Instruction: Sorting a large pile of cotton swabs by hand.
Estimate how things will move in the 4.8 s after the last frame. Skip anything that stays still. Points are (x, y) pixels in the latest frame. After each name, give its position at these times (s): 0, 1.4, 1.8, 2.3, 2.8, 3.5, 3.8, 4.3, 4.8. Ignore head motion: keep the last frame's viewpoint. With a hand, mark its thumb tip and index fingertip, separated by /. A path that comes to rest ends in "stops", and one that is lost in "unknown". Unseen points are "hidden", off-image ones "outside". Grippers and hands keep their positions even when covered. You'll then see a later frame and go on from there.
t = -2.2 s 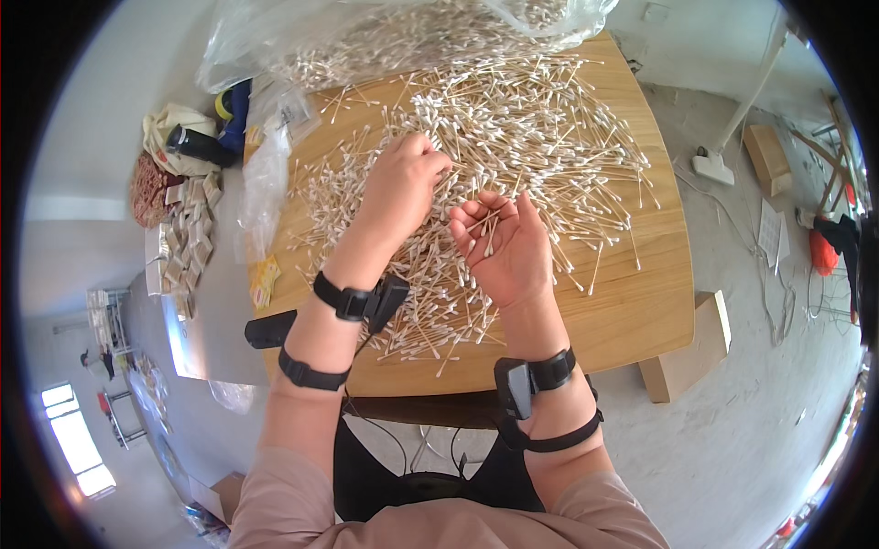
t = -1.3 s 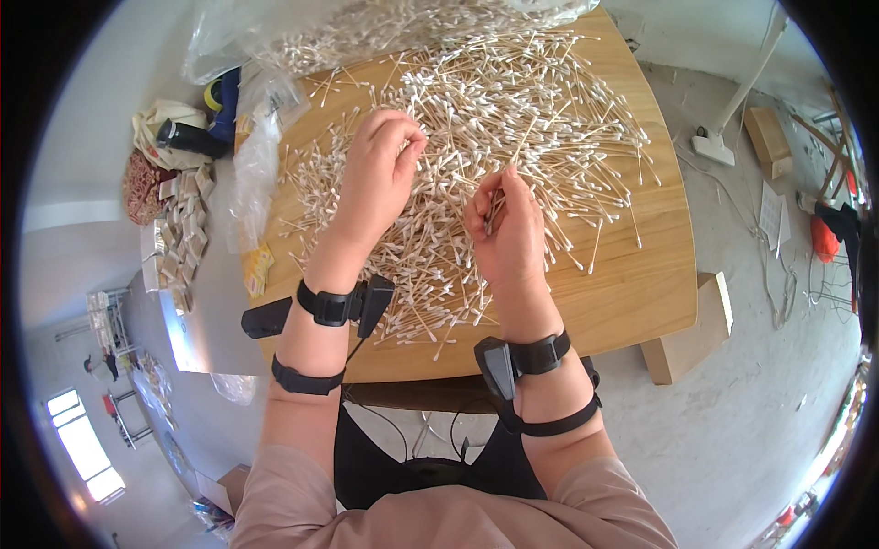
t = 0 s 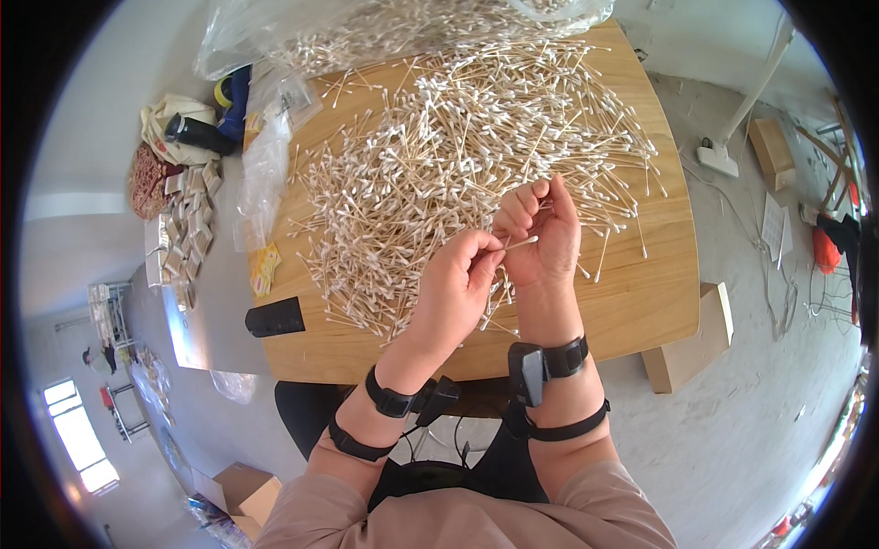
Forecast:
small bunch of cotton swabs: (540, 209) (513, 211) (503, 212) (509, 212) (509, 216) (519, 213) (515, 214) (525, 212) (532, 212)
left hand: (496, 254)/(494, 253) (408, 99)/(404, 96) (389, 114)/(382, 118) (378, 175)/(382, 170) (343, 125)/(351, 107) (374, 143)/(391, 124) (370, 183)/(390, 163) (362, 226)/(377, 211) (439, 257)/(455, 243)
right hand: (562, 178)/(546, 196) (532, 185)/(514, 198) (528, 181)/(506, 193) (526, 182)/(509, 202) (526, 182)/(511, 201) (535, 183)/(521, 200) (530, 183)/(517, 200) (542, 181)/(527, 197) (551, 181)/(537, 194)

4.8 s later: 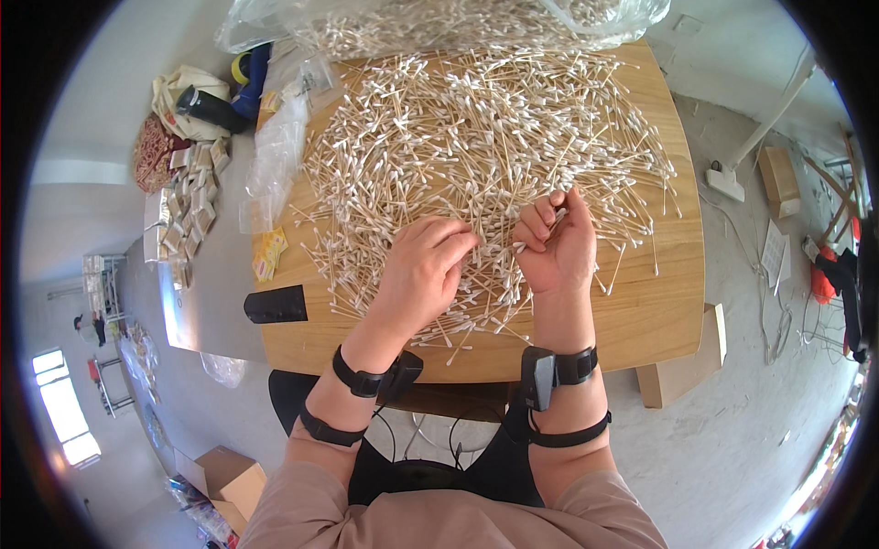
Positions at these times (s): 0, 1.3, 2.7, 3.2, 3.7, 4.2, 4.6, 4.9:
single cotton swab: hidden hidden hidden (479, 137) (459, 128) (501, 194) (527, 199) (526, 186)
left hand: (457, 257)/(474, 244) (423, 108)/(422, 107) (436, 135)/(463, 116) (474, 140)/(478, 130) (467, 131)/(465, 126) (487, 183)/(490, 190) (457, 158)/(463, 161) (492, 171)/(498, 166)
right hand: (575, 190)/(561, 202) (574, 188)/(559, 201) (583, 187)/(568, 204) (586, 188)/(569, 205) (581, 188)/(567, 202) (559, 179)/(535, 182) (554, 185)/(545, 189) (552, 186)/(549, 188)

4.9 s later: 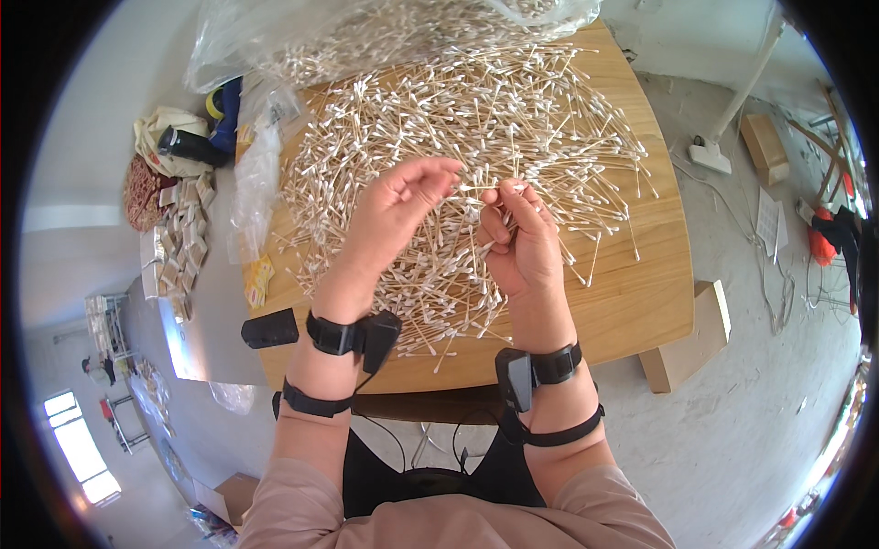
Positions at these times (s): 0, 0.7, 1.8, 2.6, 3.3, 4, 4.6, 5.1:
small bunch of cotton swabs: (505, 222) (487, 234) (509, 222) (509, 222) (546, 219) stops
single cotton swab: (486, 188) (457, 200) (491, 234) (509, 241) hidden hidden hidden hidden
left hand: (449, 179)/(456, 172) (434, 189)/(441, 187) (475, 243)/(468, 234) (432, 216)/(439, 193) (408, 174)/(434, 155) (409, 194)/(438, 177) (377, 245)/(395, 234) (447, 212)/(469, 198)
right hand: (513, 185)/(510, 188) (484, 191)/(480, 207) (528, 186)/(515, 196) (537, 185)/(509, 199) (580, 183)/(553, 202) stops

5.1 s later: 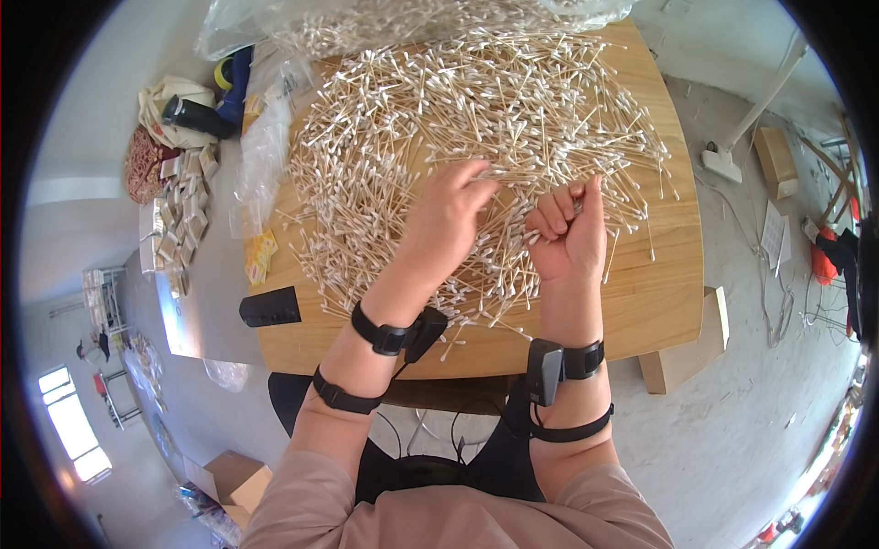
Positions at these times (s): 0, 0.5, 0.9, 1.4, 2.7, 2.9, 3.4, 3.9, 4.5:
small bunch of cotton swabs: (573, 211) (571, 211) (573, 209) (577, 210) (577, 210) (574, 209) (568, 208) (562, 206) (532, 219)
left hand: (468, 195)/(492, 182) (433, 234)/(467, 211) (415, 162)/(436, 137) (430, 210)/(450, 190) (461, 300)/(482, 280) (426, 269)/(426, 256) (443, 217)/(432, 222) (402, 193)/(395, 198) (375, 206)/(376, 189)

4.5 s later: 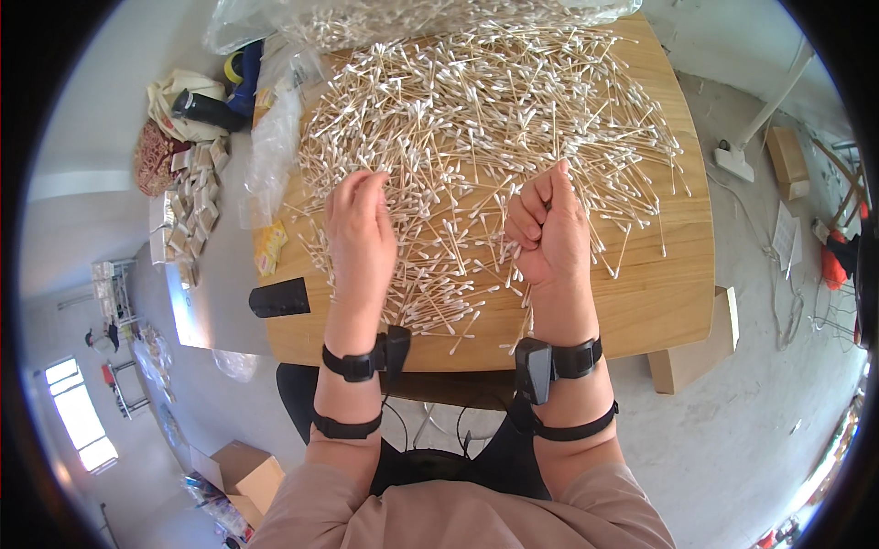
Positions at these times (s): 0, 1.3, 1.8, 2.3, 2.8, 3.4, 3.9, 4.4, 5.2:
small bunch of cotton swabs: (544, 213) hidden (561, 206) (561, 204) (561, 203) (554, 204) (517, 209) (561, 204) hidden
single cotton swab: hidden hidden hidden hidden hidden (442, 204) (492, 203) hidden hidden
left hand: (387, 197)/(388, 181) (415, 214)/(407, 192) (435, 122)/(421, 104) (412, 214)/(407, 205) (445, 206)/(438, 202) (432, 191)/(426, 194) (486, 200)/(480, 191) (426, 225)/(452, 212) (409, 247)/(439, 225)

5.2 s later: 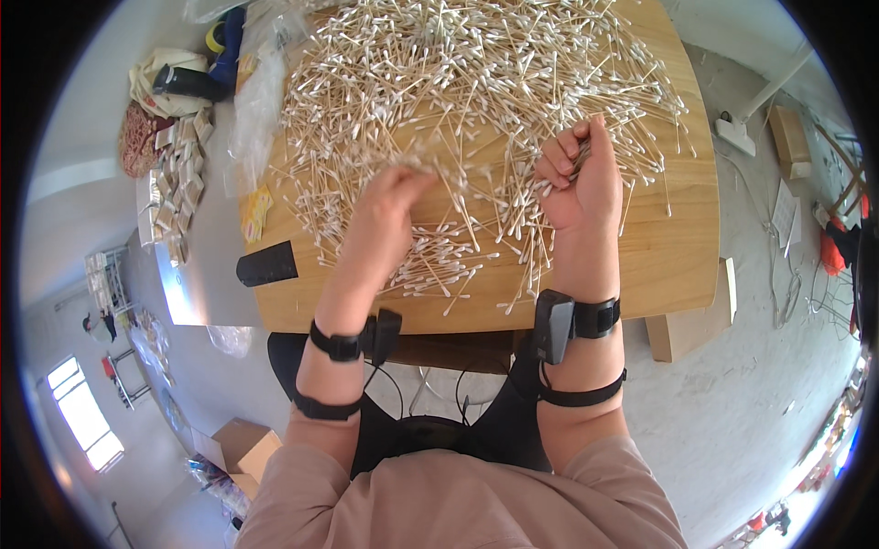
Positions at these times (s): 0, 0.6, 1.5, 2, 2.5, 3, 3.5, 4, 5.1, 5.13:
small bunch of cotton swabs: hidden hidden (550, 160) (581, 156) (555, 164) (545, 160) (624, 161) (656, 173) (642, 167) (640, 167)
large pile of cotton swabs: (464, 107) (469, 110) (478, 116) (478, 116) (478, 116) (478, 116) (475, 121) (478, 119) stops
left hand: (398, 203)/(429, 179) (449, 254)/(464, 239) (420, 135)/(428, 118) (389, 187)/(395, 175) (428, 200)/(416, 198) (402, 180)/(403, 170) (427, 201)/(430, 184) (500, 224)/(504, 171) (518, 212)/(520, 162) (525, 203)/(528, 153)

